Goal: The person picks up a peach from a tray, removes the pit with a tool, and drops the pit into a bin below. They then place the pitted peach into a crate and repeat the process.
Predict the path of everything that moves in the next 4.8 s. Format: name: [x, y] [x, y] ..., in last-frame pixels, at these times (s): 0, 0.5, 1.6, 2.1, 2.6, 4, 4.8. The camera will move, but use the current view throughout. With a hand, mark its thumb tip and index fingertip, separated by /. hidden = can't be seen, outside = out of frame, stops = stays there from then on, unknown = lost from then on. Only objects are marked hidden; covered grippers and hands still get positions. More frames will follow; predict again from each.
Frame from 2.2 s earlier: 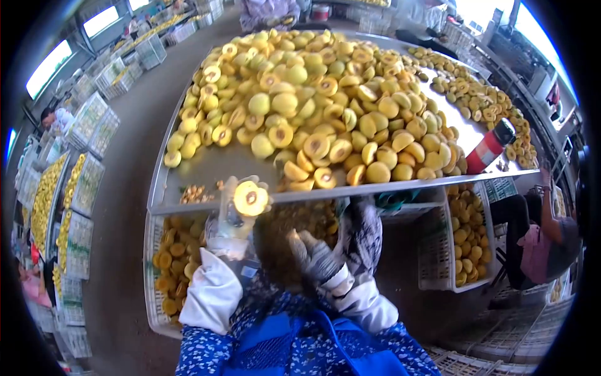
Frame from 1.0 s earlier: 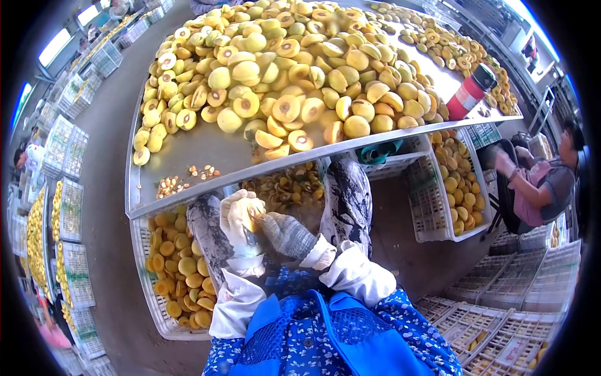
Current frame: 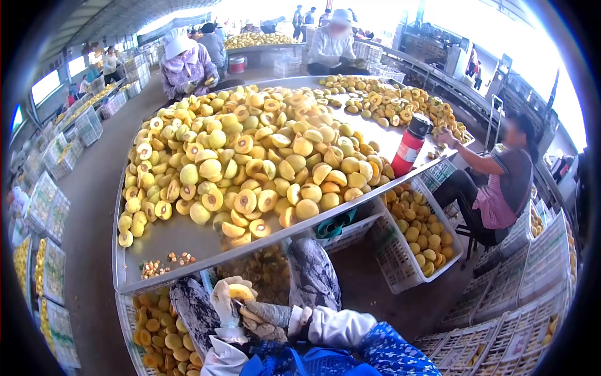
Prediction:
pitting tool: [246, 311] [248, 296] [233, 281] [236, 293] [237, 293] [251, 286] [222, 282]
yellow peach half: [233, 229] [233, 229] [218, 277] [229, 282] [234, 284] hidden hidden
yellow peach half: [200, 212] [200, 212] [200, 212] [200, 212] [200, 212] [200, 212] [195, 272]
left hand: [222, 284]/[237, 282] [167, 263]/[152, 258] [201, 271]/[216, 265] [211, 273]/[224, 269] [215, 279]/[228, 272] [159, 275]/[147, 269] [177, 263]/[192, 255]
right hand: [250, 304]/[248, 320] [252, 294]/[251, 311] [238, 289]/[234, 287] [242, 303]/[235, 292] [242, 298]/[238, 297] [258, 282]/[252, 301] [235, 300]/[225, 285]

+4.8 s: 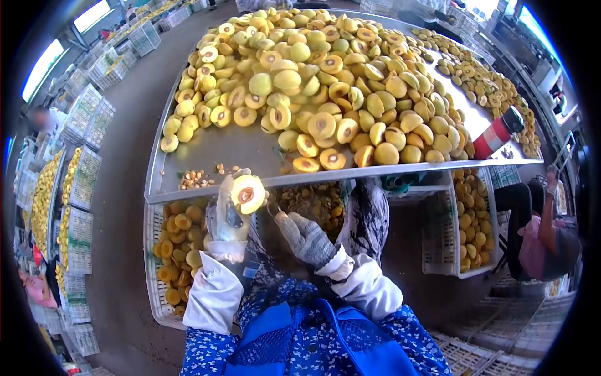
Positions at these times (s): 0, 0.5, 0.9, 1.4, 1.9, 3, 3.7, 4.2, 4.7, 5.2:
pitting tool: [275, 211] [266, 225] [278, 232] [287, 260] [294, 233] hidden [281, 208] [282, 223] [292, 232] [293, 243]
yellow peach half: [247, 195] [263, 215] [275, 219] [289, 238] [250, 227] hidden hidden hidden hidden hidden
yellow peach half: [280, 118] [280, 118] [280, 118] [280, 118] [280, 118] [278, 109] [268, 201] [275, 216] [285, 228] [289, 225]
left hand: [227, 180]/[248, 173] [242, 205]/[258, 200] [261, 206]/[272, 205] [279, 223]/[288, 223] [222, 216]/[245, 210] [289, 113]/[280, 99] [248, 184]/[267, 180] [268, 208]/[275, 202] [286, 211]/[293, 213] [284, 216]/[283, 214]
right hand: [284, 236]/[278, 216] [273, 240]/[270, 227] [283, 235]/[280, 246] [289, 252]/[282, 263] [302, 227]/[295, 252] [291, 233]/[287, 242] [285, 220]/[283, 217] [283, 233]/[283, 231] [295, 239]/[285, 238] [293, 234]/[286, 249]

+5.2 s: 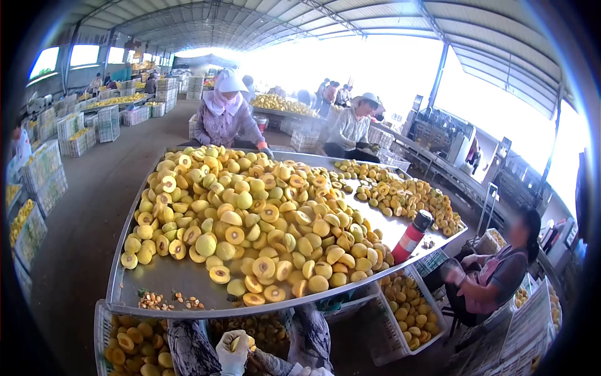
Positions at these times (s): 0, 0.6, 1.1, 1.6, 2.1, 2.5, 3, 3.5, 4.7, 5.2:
pitting tool: [255, 356] [246, 372] [247, 347] [246, 343] [252, 345] [248, 344] [252, 335] [242, 331] [244, 341] [250, 349]
yellow peach half: [248, 344] [235, 354] [213, 345] [232, 346] hidden hidden hidden hidden hidden hidden
yellow peach half: [206, 244] [206, 244] [206, 244] [206, 244] [206, 244] [205, 246] [218, 309] [235, 328] [239, 335] [264, 347]
left hand: [247, 336]/[245, 335] [239, 348]/[240, 344] [193, 337]/[214, 336] [232, 344]/[234, 341] [191, 291]/[179, 270] [215, 251]/[204, 236] [201, 294]/[220, 292] [220, 316]/[234, 313] [234, 328]/[240, 326] [276, 341]/[276, 337]
right hand: [255, 350]/[250, 362] [246, 359]/outside [247, 361]/[248, 363] [240, 352]/[241, 343] [245, 352]/[246, 348] [244, 353]/[245, 347] [255, 340]/[254, 340] [249, 343]/[244, 335] [245, 342]/[237, 351] [252, 343]/[245, 351]

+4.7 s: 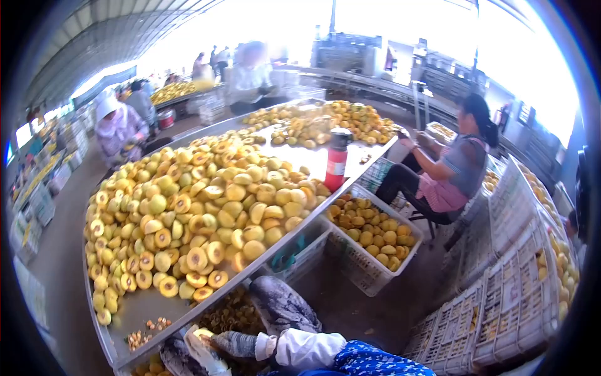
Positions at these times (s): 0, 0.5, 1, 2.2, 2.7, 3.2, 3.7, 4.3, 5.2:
pitting tool: [209, 339] [217, 345] [226, 351] [244, 336] [239, 333] [240, 338] [214, 331] [222, 334] [234, 345]
yellow peach half: [202, 336] [220, 340] [214, 341] [168, 361] hidden hidden hidden hidden hidden
yellow peach half: [169, 287] [169, 287] [169, 287] [169, 287] [166, 290] [162, 294] [197, 328] [214, 329] [201, 346]
left hand: [191, 331]/[198, 328] [223, 331]/[225, 326] [200, 333]/[210, 331] [154, 353]/[155, 352] [173, 287]/[158, 274] [160, 291]/[162, 288] [176, 323]/[191, 313] [194, 325]/[203, 321] [183, 338]/[192, 338]
right hand: [209, 340]/[211, 351] [216, 338]/[218, 347] [222, 342]/[224, 355] [245, 327]/[244, 343] [238, 331]/[242, 344] [233, 335]/[237, 346] [223, 339]/[219, 337] [230, 343]/[220, 335] [229, 334]/[229, 349]

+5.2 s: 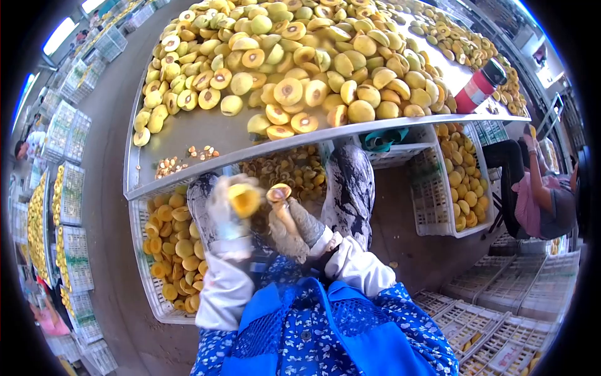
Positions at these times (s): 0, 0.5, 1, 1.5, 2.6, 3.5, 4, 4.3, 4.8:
pitting tool: [284, 212] [280, 199] [277, 180] [254, 185] [273, 213] [270, 209] [268, 207] [280, 196] [274, 172]
yellow peach half: [232, 105] [228, 116] [222, 131] [243, 180] [266, 196] [258, 200] hidden hidden hidden
yellow peach half: [241, 84] [241, 84] [241, 84] [241, 84] [241, 84] [241, 84] [241, 84] [239, 104] [249, 150]
left hand: [225, 181]/[237, 184] [242, 111]/[225, 95] [205, 122]/[221, 116] [220, 167]/[243, 163] [255, 178]/[270, 179] [238, 195]/[247, 195] [174, 147]/[153, 134] [243, 112]/[235, 97] [239, 147]/[241, 134]
right hand: [286, 197]/[276, 215] [279, 197]/[278, 213] [280, 183]/[274, 191] [259, 199]/[253, 188] [274, 203]/[260, 213] [259, 212]/[261, 203] [260, 220]/[261, 216] [278, 198]/[277, 203] [281, 195]/[275, 175]

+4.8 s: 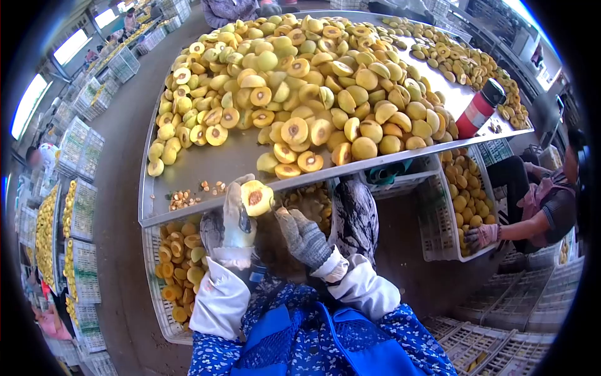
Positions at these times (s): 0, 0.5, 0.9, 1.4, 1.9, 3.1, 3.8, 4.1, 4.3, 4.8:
pitting tool: [281, 211] [272, 230] [283, 241] [271, 259] [276, 239] [263, 228] [274, 247] [277, 246] [283, 257] [279, 264]
yellow peach half: [256, 197] [267, 219] [281, 233] [261, 237] hidden hidden hidden hidden hidden hidden
yellow peach half: [268, 163] [268, 163] [268, 163] [268, 163] [268, 163] [254, 221] [272, 234] [263, 234] [274, 237] [280, 251]
left hand: [248, 192]/[250, 178] [243, 209]/[260, 206] [268, 215]/[283, 223] [237, 215]/[261, 216] [217, 189]/[207, 174] [232, 213]/[252, 205] [260, 220]/[272, 221] [263, 226]/[267, 221] [273, 231]/[280, 229] [279, 243]/[286, 248]
right hand: [288, 232]/[282, 214] [278, 247]/[273, 229] [285, 247]/[284, 256] [272, 256]/[270, 264] [283, 247]/[286, 247] [269, 241]/[265, 228] [280, 244]/[283, 266] [278, 250]/[279, 257] [280, 245]/[288, 267] [281, 259]/[287, 277]

